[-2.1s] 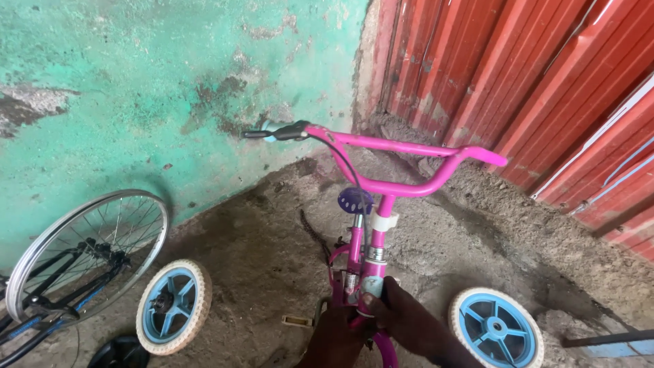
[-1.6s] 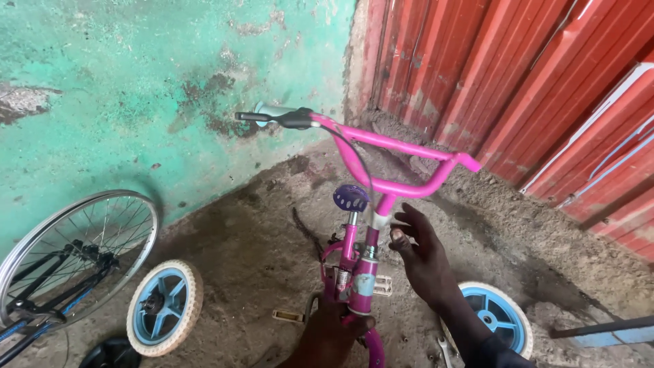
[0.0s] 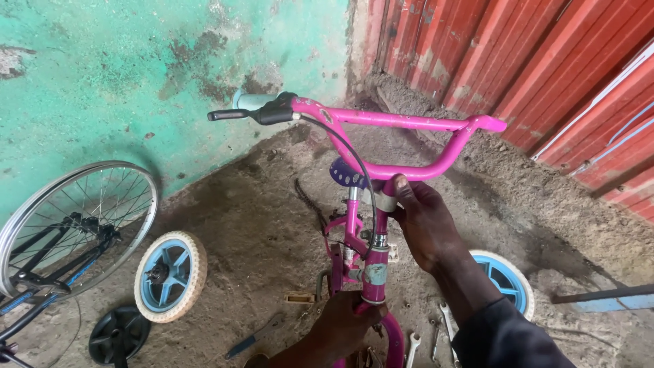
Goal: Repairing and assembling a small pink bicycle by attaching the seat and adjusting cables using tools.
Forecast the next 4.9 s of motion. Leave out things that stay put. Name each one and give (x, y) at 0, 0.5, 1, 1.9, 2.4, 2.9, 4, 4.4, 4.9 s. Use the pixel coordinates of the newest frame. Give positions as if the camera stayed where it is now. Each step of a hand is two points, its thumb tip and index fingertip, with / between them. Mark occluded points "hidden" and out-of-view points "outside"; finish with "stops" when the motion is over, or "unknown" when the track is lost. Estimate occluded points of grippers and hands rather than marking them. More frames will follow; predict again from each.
small pink bicycle frame with purple seat: (370, 254) (371, 257) (369, 255) (369, 255) (372, 259) (369, 247) (372, 239) (378, 229) (397, 208)
left hand: (382, 314)/(381, 317) (383, 316)/(382, 320) (382, 315)/(380, 316) (387, 314)/(381, 323) (385, 319)/(383, 322) (388, 304)/(387, 304) (386, 293)/(384, 286) (388, 283)/(386, 280) (379, 226)/(400, 230)
right hand: (397, 186)/(383, 189) (387, 204)/(381, 202) (393, 204)/(384, 194) (368, 199)/(371, 201) (371, 220)/(365, 220) (384, 214)/(371, 217) (375, 237)/(389, 221) (380, 224)/(404, 197) (389, 242)/(386, 231)

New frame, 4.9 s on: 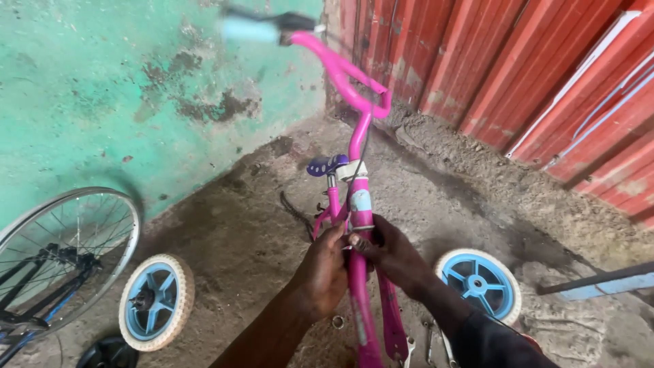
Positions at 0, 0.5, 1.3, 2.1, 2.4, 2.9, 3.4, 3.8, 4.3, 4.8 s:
small pink bicycle frame with purple seat: (358, 204) (343, 176) (331, 169) (332, 164) (336, 163) (335, 167) (341, 189) (341, 191) (343, 191) (338, 163)
left hand: (340, 224)/(363, 226) (308, 185)/(362, 197) (308, 133)/(326, 130) (325, 124)/(328, 128) (326, 123)/(335, 125) (316, 109)/(328, 133) (336, 128)/(344, 131) (295, 119)/(332, 136) (309, 119)/(335, 139) (314, 126)/(327, 118)
right hand: (353, 239)/(351, 229) (354, 260)/(380, 227) (374, 252)/(372, 251) (378, 234)/(381, 237) (374, 240)/(378, 245) (370, 245)/(393, 243) (339, 301)/(346, 273) (341, 299)/(346, 277) (339, 299)/(348, 279) (337, 261)/(331, 245)

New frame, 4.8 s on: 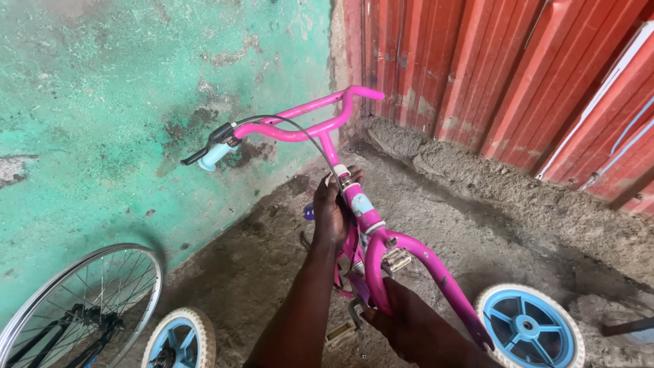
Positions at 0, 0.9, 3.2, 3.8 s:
small pink bicycle frame with purple seat: (360, 213) (356, 207) (412, 274) (404, 263)
left hand: (334, 179)/(346, 169) (325, 168)/(339, 168) (400, 259)/(406, 245) (388, 248)/(405, 225)
right hand: (367, 317)/(360, 298) (374, 290)/(375, 293) outside (407, 362)/(414, 356)

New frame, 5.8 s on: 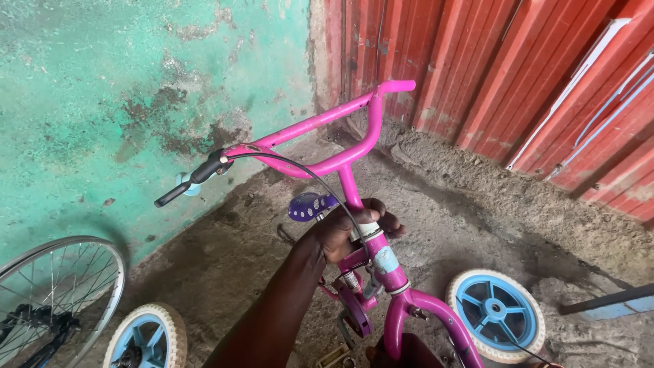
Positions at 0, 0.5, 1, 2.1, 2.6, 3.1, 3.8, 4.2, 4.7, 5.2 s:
small pink bicycle frame with purple seat: (376, 256) (381, 255) (375, 253) (374, 251) (402, 326) (417, 303) (379, 259) (357, 260) (351, 253) (355, 265)
left hand: (379, 217)/(383, 214) (384, 225)/(386, 218) (378, 209)/(384, 206) (388, 214)/(383, 215) (444, 333)/(449, 324) (315, 260)/(318, 261) (263, 282)/(273, 293) (267, 305)/(274, 309) (290, 294)/(290, 302) (290, 309)/(285, 311)

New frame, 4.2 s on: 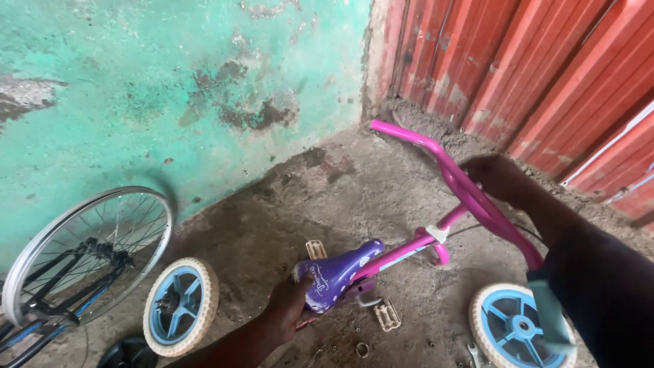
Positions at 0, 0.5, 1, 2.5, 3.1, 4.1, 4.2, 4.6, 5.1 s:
left hand: (308, 280)/(313, 284) (331, 274)/(329, 281) (326, 288)/(319, 288) (310, 313)/(319, 322) (373, 342)/(353, 318) (349, 328)/(355, 328) (348, 329)/(355, 331) (350, 329)/(356, 332) (355, 322)/(357, 319)
right hand: (469, 177)/(464, 177) (421, 309)/(414, 312) (431, 337)/(434, 320) (538, 221)/(571, 201) (523, 214)/(566, 203) (522, 215)/(570, 222) (521, 216)/(572, 210) (515, 218)/(570, 210) (431, 306)/(431, 282)

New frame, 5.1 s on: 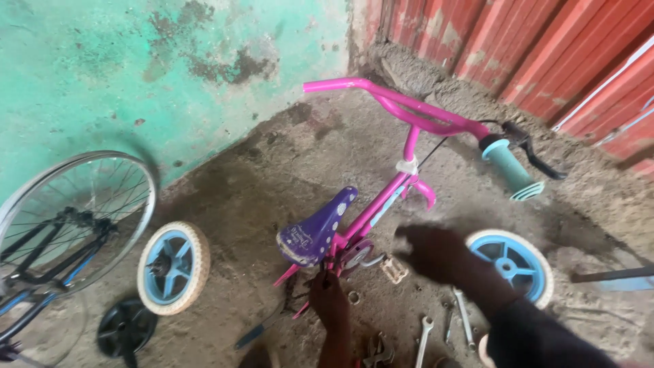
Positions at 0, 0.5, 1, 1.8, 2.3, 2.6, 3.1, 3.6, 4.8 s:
right hand: (398, 257)/(400, 234) (378, 299)/(369, 284) (340, 265)/(335, 257) (344, 262)/(341, 260) (359, 267)/(364, 265) (371, 265)/(370, 259) (366, 257)/(363, 259) (359, 240)/(355, 238) (348, 242)/(345, 238)

